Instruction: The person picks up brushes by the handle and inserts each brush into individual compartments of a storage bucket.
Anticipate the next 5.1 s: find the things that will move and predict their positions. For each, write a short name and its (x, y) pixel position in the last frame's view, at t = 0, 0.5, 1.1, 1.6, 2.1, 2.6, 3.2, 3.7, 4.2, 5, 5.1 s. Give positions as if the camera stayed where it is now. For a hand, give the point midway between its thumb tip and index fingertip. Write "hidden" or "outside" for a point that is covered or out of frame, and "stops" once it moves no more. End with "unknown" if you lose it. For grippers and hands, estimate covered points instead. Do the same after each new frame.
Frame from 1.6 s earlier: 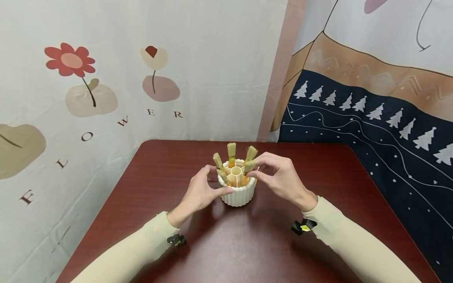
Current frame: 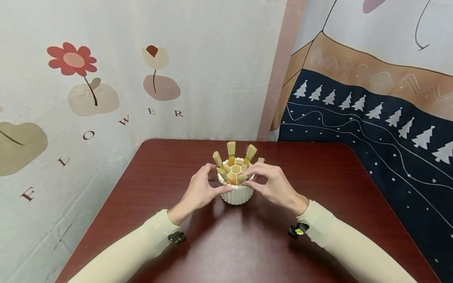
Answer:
orange-handled bristle brush: (260, 162) (260, 162) (260, 162) (260, 162) (260, 162) (260, 162) (260, 162) (260, 162) (259, 176) (263, 177) (264, 176)
right hand: (236, 183) (235, 183) (236, 183) (238, 181) (248, 175) (257, 170) (256, 173) (254, 175) (256, 171) (262, 175) (264, 175)

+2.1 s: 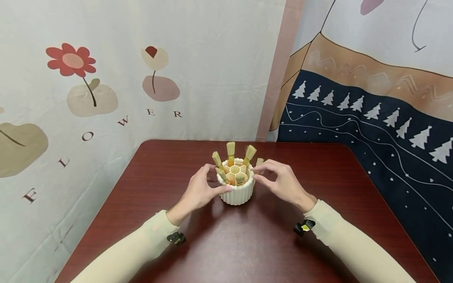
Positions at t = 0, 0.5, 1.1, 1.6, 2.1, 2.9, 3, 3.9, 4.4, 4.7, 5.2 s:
orange-handled bristle brush: (258, 165) (258, 165) (258, 165) (258, 165) (259, 175) (263, 177) (264, 176) (270, 165) (275, 158) (277, 155) (278, 156)
right hand: (247, 175) (256, 170) (255, 173) (253, 175) (256, 171) (261, 175) (263, 175) (267, 168) (273, 161) (276, 160) (278, 161)

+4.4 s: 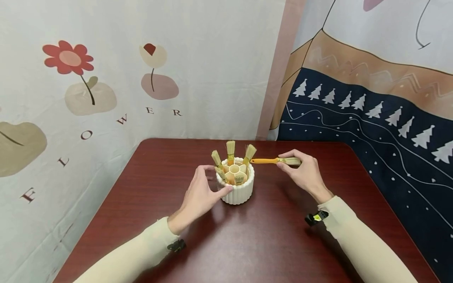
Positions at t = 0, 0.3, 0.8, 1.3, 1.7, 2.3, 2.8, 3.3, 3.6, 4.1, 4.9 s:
orange-handled bristle brush: (239, 178) (239, 178) (237, 180) (233, 180) (230, 180) (227, 180) stops
orange-handled bristle brush: (275, 161) (279, 160) (280, 160) (278, 161) (277, 161) (264, 161) (254, 165) (249, 171) (246, 174) (244, 176) (243, 177)
right hand: (273, 160) (276, 159) (279, 160) (275, 158) (274, 157) (262, 160) (251, 165) (245, 172) (241, 176) (239, 179) (239, 180)

